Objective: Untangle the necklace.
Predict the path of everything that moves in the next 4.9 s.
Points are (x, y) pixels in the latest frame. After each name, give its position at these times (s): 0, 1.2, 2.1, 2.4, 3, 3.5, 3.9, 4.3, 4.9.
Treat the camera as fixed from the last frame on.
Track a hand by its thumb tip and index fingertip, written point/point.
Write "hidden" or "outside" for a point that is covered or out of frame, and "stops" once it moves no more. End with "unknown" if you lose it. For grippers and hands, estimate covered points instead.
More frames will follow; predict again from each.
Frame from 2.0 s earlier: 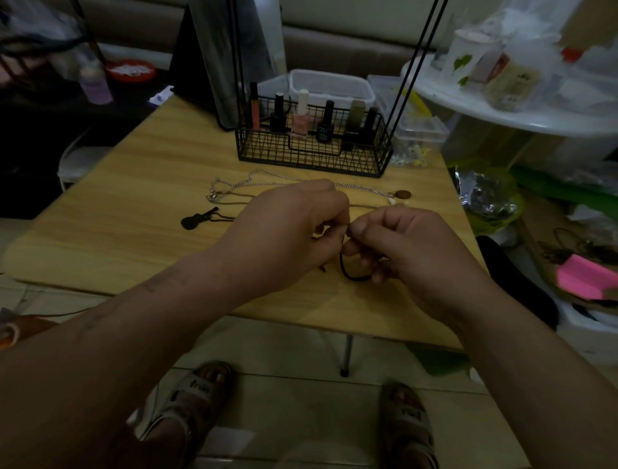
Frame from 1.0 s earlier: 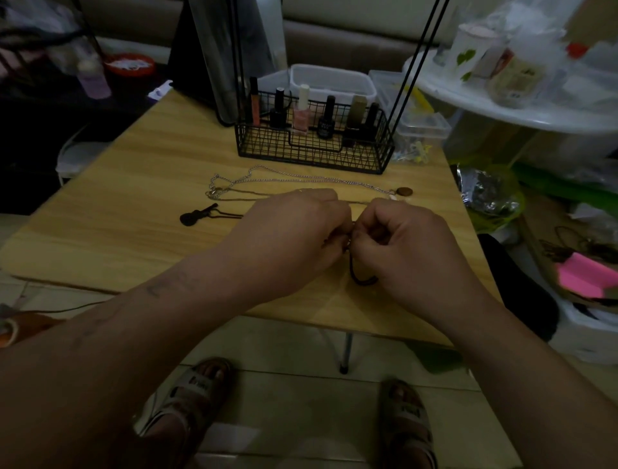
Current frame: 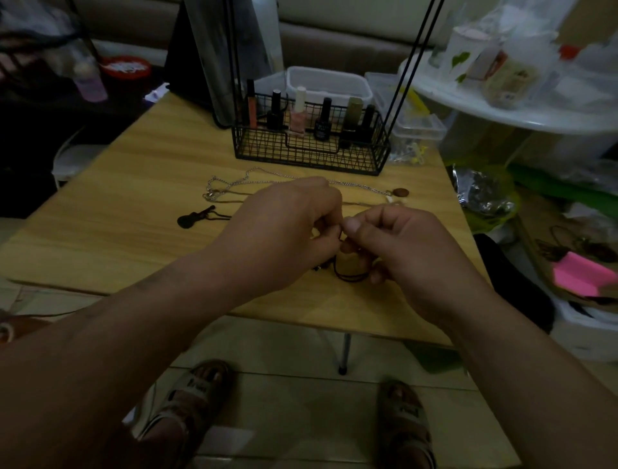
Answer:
left hand: (339, 228)/(331, 232) (341, 240)/(335, 236) (344, 239)/(340, 236) (341, 240)/(338, 235) (349, 238)/(333, 233) (342, 244)/(336, 238) (338, 238)/(336, 239) (346, 239)/(334, 233) (341, 242)/(334, 238)
right hand: (349, 224)/(346, 234) (347, 230)/(346, 241) (345, 232)/(346, 241) (345, 231)/(345, 243) (346, 231)/(338, 247) (346, 233)/(344, 242) (342, 239)/(343, 253) (345, 233)/(342, 250) (347, 231)/(342, 243)

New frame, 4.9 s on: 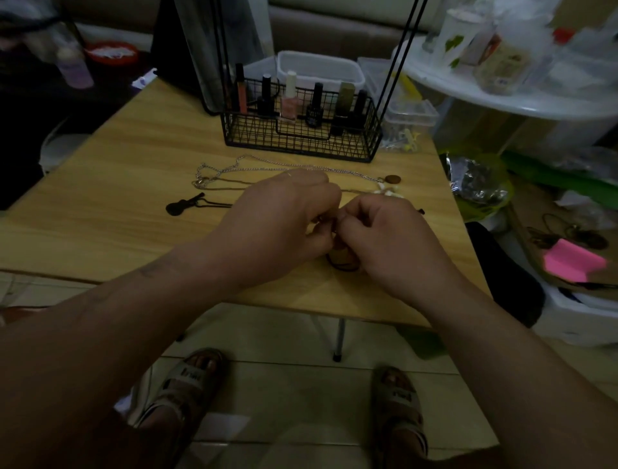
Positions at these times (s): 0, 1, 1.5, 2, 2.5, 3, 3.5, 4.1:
black cord necklace with camera pendant: (332, 246) (333, 249) (321, 242) (329, 249) (324, 241) (322, 234) (332, 239) (326, 245)
left hand: (331, 227)/(324, 224) (333, 228)/(321, 219) (321, 215)/(315, 213) (329, 232)/(324, 227) (328, 205)/(326, 206) (325, 200)/(324, 200) (331, 223)/(326, 218) (330, 209)/(325, 211)
right hand: (338, 216)/(332, 228) (332, 217)/(329, 228) (333, 211)/(327, 217) (329, 225)/(332, 231) (340, 213)/(334, 226) (341, 202)/(331, 213) (336, 214)/(334, 225) (339, 215)/(337, 227)

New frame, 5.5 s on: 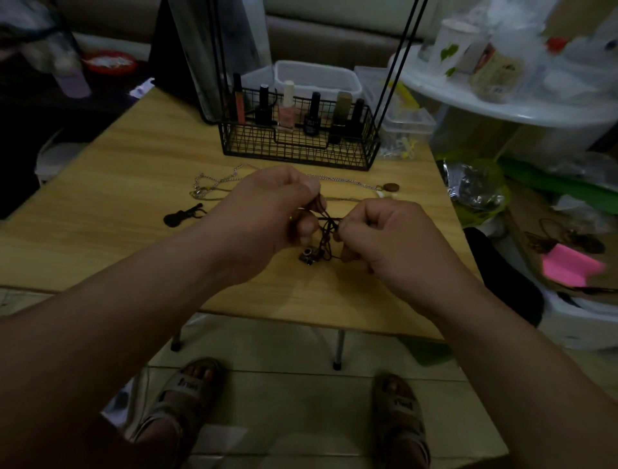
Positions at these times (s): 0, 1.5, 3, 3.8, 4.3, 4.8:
black cord necklace with camera pendant: (324, 238) (337, 245) (363, 196) (347, 235) (350, 232) (347, 219)
left hand: (310, 188)/(317, 196) (339, 154)/(334, 192) (336, 195)/(340, 206) (345, 204)/(350, 221) (337, 212)/(337, 215) (322, 199)/(326, 209)
right hand: (339, 228)/(337, 240) (351, 236)/(351, 245) (397, 197)/(416, 191) (369, 199)/(365, 208) (373, 209)/(374, 216) (386, 190)/(394, 209)

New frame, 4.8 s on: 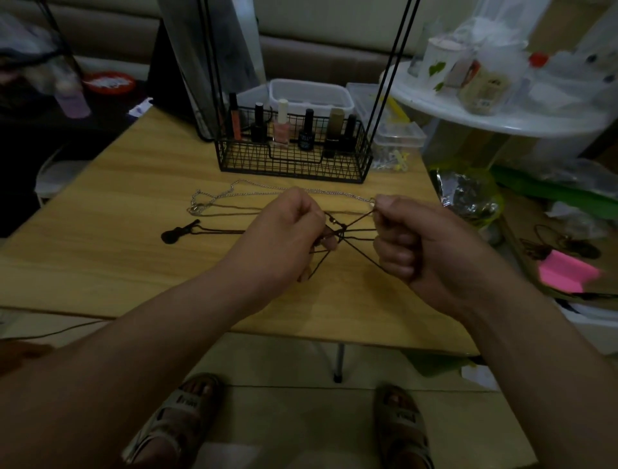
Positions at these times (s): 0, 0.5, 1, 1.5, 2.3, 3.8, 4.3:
black cord necklace with camera pendant: (341, 233) (344, 213) (348, 227) (364, 257) (352, 241) (341, 244) (345, 231)
left hand: (317, 214)/(320, 224) (318, 203)/(316, 223) (318, 196)/(317, 230) (337, 242)/(344, 261) (340, 254)/(338, 235) (335, 236)/(320, 244) (317, 208)/(322, 221)
right hand: (377, 204)/(386, 223) (401, 191)/(430, 214) (429, 169)/(403, 210) (428, 178)/(409, 202) (363, 229)/(359, 241) (346, 221)/(338, 224) (368, 213)/(359, 224)

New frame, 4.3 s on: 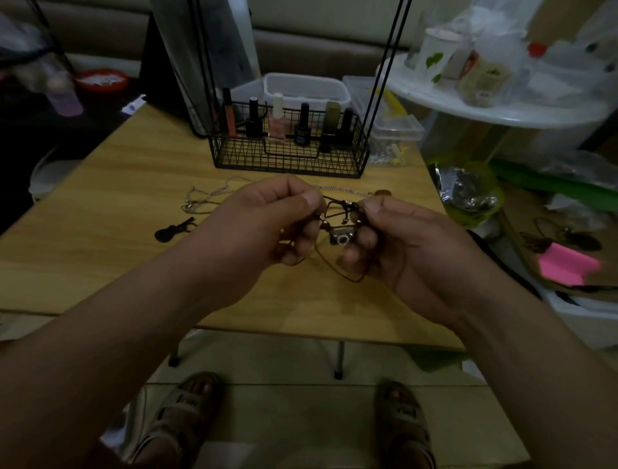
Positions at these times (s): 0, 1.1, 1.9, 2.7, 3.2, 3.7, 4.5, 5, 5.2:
black cord necklace with camera pendant: (341, 226) (317, 246) (332, 224) (336, 218) (341, 224) (339, 222) (340, 220) (339, 217) (334, 219)
left hand: (312, 202)/(317, 215) (319, 195)/(310, 224) (298, 208)/(323, 216) (331, 226)/(326, 227) (324, 220)/(326, 226) (324, 219)/(328, 228) (338, 215)/(329, 233) (325, 222)/(328, 229) (321, 220)/(322, 222)
right hand: (365, 207)/(355, 219) (334, 237)/(332, 239) (358, 225)/(364, 236) (346, 211)/(342, 239) (347, 217)/(347, 227) (342, 220)/(346, 225) (352, 218)/(350, 219) (350, 220)/(344, 225) (343, 211)/(340, 217)

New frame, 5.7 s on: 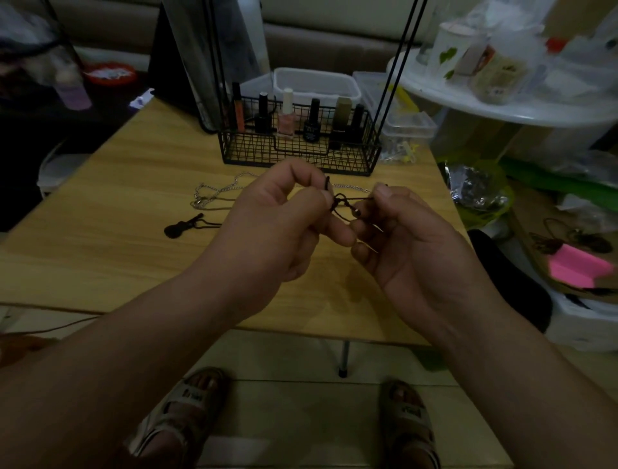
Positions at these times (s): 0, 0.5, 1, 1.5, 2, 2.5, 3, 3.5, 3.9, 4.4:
black cord necklace with camera pendant: (343, 203) (350, 198) (351, 211) (366, 220) (363, 236) (357, 229) (342, 234) (337, 235) (340, 235) (346, 248)
left hand: (320, 197)/(320, 194) (329, 194)/(334, 198) (333, 208)/(341, 205) (330, 214)/(337, 227) (351, 230)/(356, 237) (336, 210)/(345, 222) (325, 209)/(336, 222) (331, 207)/(336, 224) (337, 213)/(335, 211) (344, 221)/(342, 226)
right hand: (379, 194)/(379, 202) (345, 226)/(345, 206) (364, 204)/(352, 217) (405, 179)/(393, 193) (400, 183)/(413, 186) (362, 213)/(358, 217) (352, 223)/(351, 221) (351, 219)/(347, 221) (355, 220)/(357, 227) (351, 225)/(358, 232)

